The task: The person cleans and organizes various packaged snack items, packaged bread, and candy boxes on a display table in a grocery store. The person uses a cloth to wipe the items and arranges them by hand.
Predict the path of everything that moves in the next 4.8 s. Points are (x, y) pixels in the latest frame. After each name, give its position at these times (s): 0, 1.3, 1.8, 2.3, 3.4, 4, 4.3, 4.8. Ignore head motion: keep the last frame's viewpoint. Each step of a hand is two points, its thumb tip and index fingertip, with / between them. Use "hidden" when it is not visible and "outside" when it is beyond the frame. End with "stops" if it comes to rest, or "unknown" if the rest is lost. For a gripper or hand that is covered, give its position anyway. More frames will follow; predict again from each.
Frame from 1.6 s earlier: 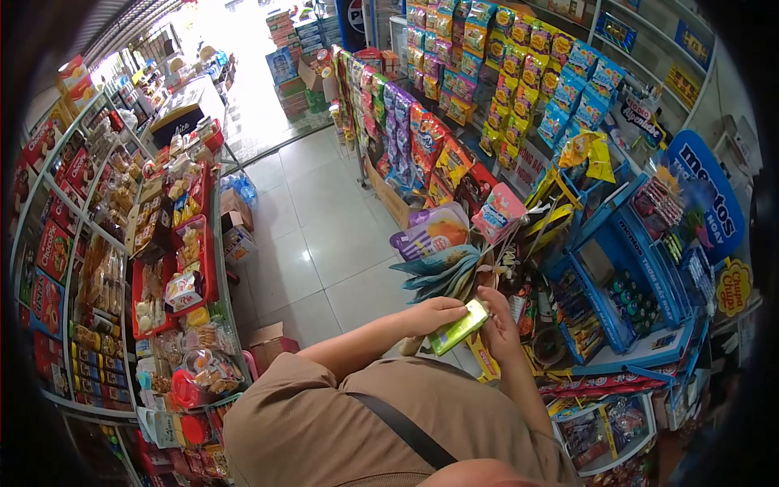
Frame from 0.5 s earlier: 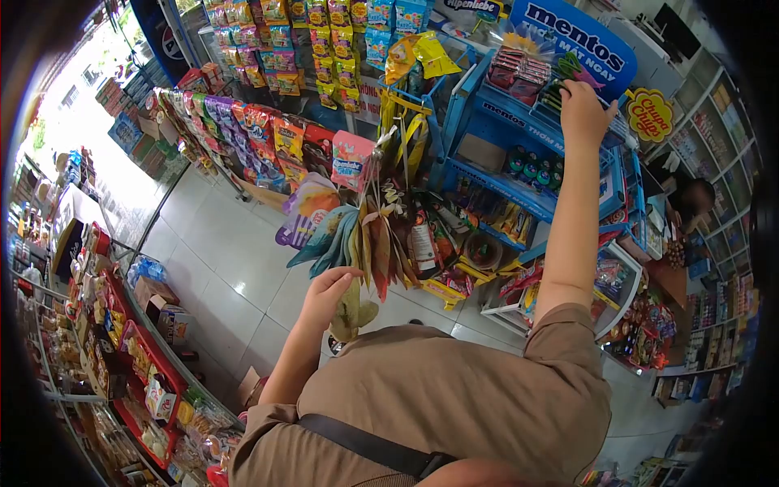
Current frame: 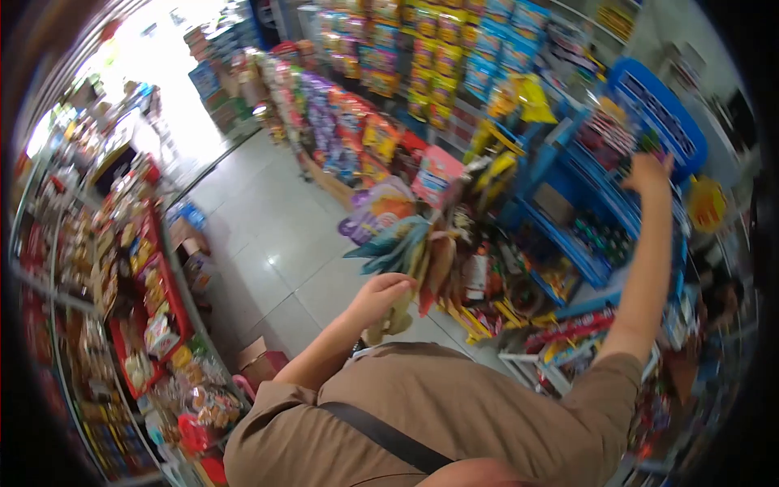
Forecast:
right hand: (625, 189)/(636, 166) (639, 175)/(636, 148) (652, 171)/(657, 146) (649, 165)/(653, 135) (641, 167)/(647, 145) (662, 203)/(670, 191) (668, 193)/(675, 186) (664, 190)/(672, 183)

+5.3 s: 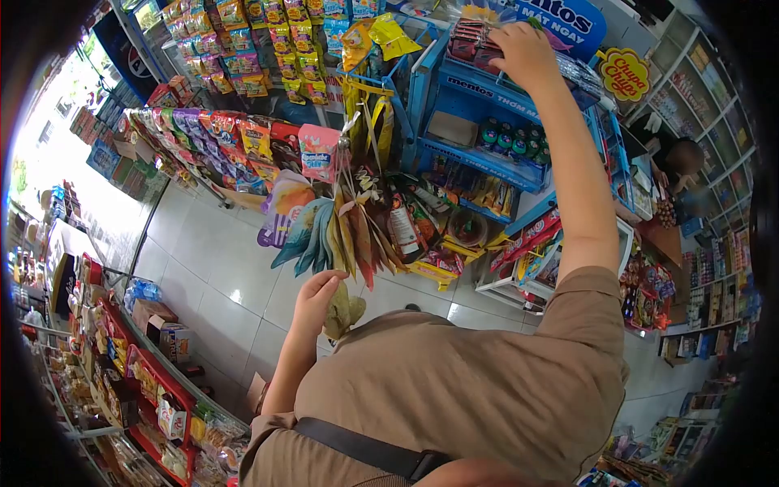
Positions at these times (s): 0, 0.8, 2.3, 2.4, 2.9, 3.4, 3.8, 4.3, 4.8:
yellow-green cloth: (343, 312) (341, 314) (329, 244) (329, 265) (322, 295) (295, 304) (250, 308) (227, 306) (230, 322)
red and pink gum pack: (493, 43) (491, 40) (362, 249) (361, 252) (346, 270) (298, 281) (263, 286) (248, 287) (263, 303)
left hand: (336, 280)/(346, 277) (333, 282)/(343, 279) (348, 267)/(335, 221) (346, 277)/(338, 227) (331, 281)/(327, 250) (284, 289)/(284, 279) (251, 296)/(246, 275) (219, 285)/(211, 284) (229, 316)/(222, 302)
right hand: (494, 53)/(493, 35) (492, 41)/(493, 30) (358, 257)/(359, 246) (359, 255)/(361, 246) (346, 264)/(347, 254) (292, 286)/(293, 272) (250, 296)/(254, 275) (242, 312)/(248, 298) (252, 322)/(244, 307)

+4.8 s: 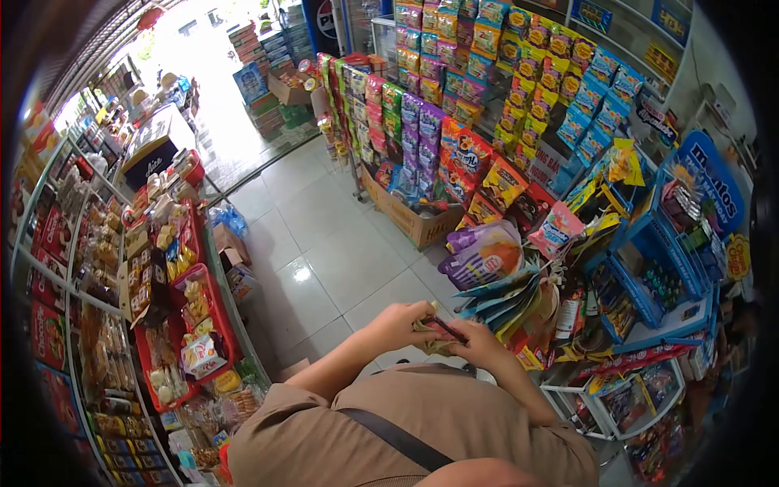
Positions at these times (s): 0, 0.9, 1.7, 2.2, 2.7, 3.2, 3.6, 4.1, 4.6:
yellow-green cloth: (431, 340) (516, 354) (532, 331) (501, 352) (478, 353) (485, 355) (496, 371) (487, 339) (457, 362)
red and pink gum pack: (447, 330) (526, 339) (501, 323) (498, 347) (494, 368) (471, 342) (502, 358) (582, 292) (695, 227)
left hand: (434, 334)/(431, 316) (522, 340)/(509, 336) (502, 344)/(494, 337) (493, 361)/(499, 346) (472, 351)/(476, 338) (476, 344)/(474, 334) (500, 356)/(495, 350) (465, 330)/(455, 327) (466, 330)/(458, 329)
right hand: (449, 348)/(445, 330) (524, 355)/(518, 336) (539, 344)/(540, 330) (506, 363)/(501, 334) (488, 357)/(482, 343) (498, 350)/(492, 341) (498, 369)/(493, 356) (582, 300)/(586, 294) (691, 229)/(695, 225)

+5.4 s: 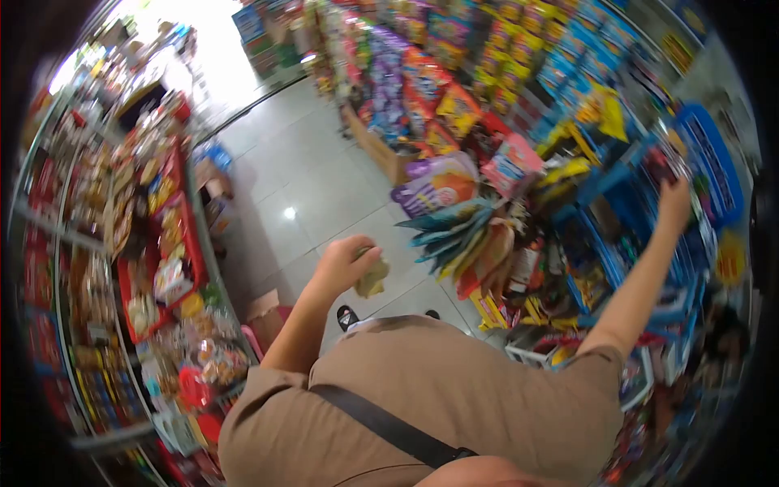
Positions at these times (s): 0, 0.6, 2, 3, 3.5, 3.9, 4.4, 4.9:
yellow-green cloth: (371, 274) (329, 283) (222, 153) (175, 162) (146, 170) (125, 174) (111, 200) (110, 192)
orange cartoon-face cake packet: hidden hidden hidden (125, 227) (125, 227) (123, 227) (112, 217) (112, 213)
left hand: (378, 251)/(373, 248) (345, 254)/(343, 254) (226, 155)/(223, 145) (171, 191)/(175, 200) (123, 208)/(114, 213) (127, 217)/(115, 225) (106, 217)/(109, 208) (109, 208)/(110, 202)
right hand: (665, 178)/(675, 175) (669, 188)/(680, 187) (244, 135)/(232, 162) (174, 156)/(174, 158) (143, 164)/(142, 170) (125, 169)/(121, 173) (122, 195)/(112, 201) (121, 186)/(111, 193)

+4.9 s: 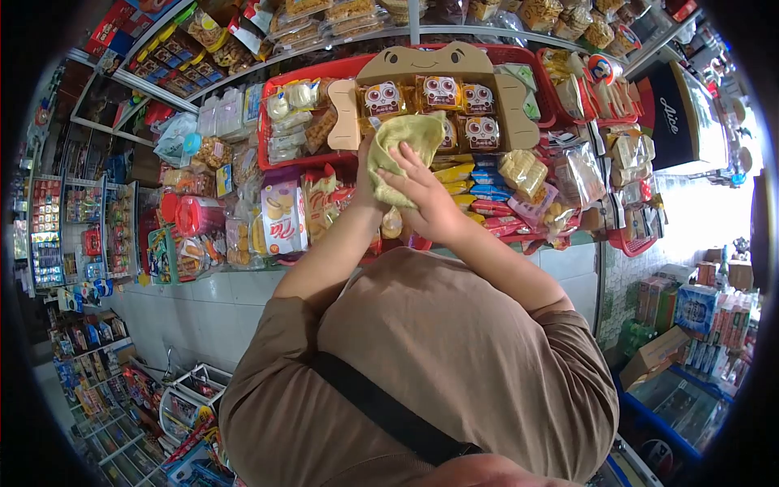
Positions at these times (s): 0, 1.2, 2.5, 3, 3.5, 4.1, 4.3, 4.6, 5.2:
yellow-green cloth: (405, 152) (404, 152) (406, 171) (418, 166) (427, 164) (457, 204) (461, 202) (460, 207) (467, 208)
orange cartoon-face cake packet: (379, 131) (398, 186) (390, 203) (398, 199) (407, 195) (378, 124) (394, 127) stops
left hand: (377, 133)/(406, 126) (376, 153)/(411, 152) (363, 161)/(406, 160) (366, 157)/(413, 158) (385, 162)/(414, 162) (370, 131)/(354, 109) (389, 126)/(384, 108) (380, 120)/(389, 108) (432, 115)/(426, 89)
right hand: (407, 202)/(382, 175) (406, 175)/(398, 151) (408, 212)/(391, 187) (408, 210)/(393, 180) (413, 191)/(405, 160) (458, 204)/(453, 190) (465, 202)/(461, 187) (460, 208)/(456, 195) (471, 205)/(468, 190)

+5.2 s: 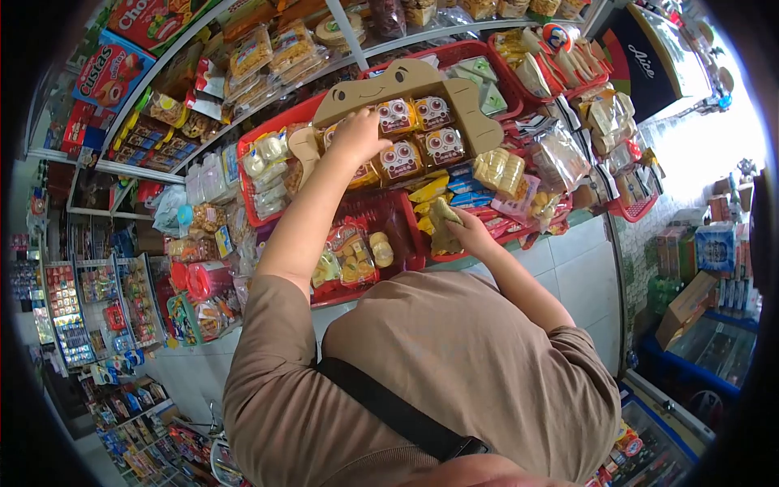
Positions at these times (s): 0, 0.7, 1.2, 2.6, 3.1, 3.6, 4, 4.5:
yellow-green cloth: (443, 226) (465, 162) (397, 170) (413, 196) (419, 197) (399, 208) (393, 236) (444, 181)
orange cartoon-face cake packet: (393, 116) (415, 152) (392, 203) (378, 189) (395, 217) (384, 228) (355, 190) (412, 232)
left hand: (387, 145)/(374, 121) (403, 146)/(415, 144) (373, 180)/(405, 172) (379, 193)/(386, 181) (366, 196)/(407, 187) (354, 195)/(393, 185) (330, 188)/(365, 174) (391, 227)/(405, 209)
right hand: (445, 223)/(441, 208) (466, 171)/(462, 155) (397, 198)/(392, 167) (403, 226)/(392, 193) (404, 222)/(399, 185) (398, 240)/(380, 208) (407, 253)/(390, 225) (451, 186)/(447, 171)

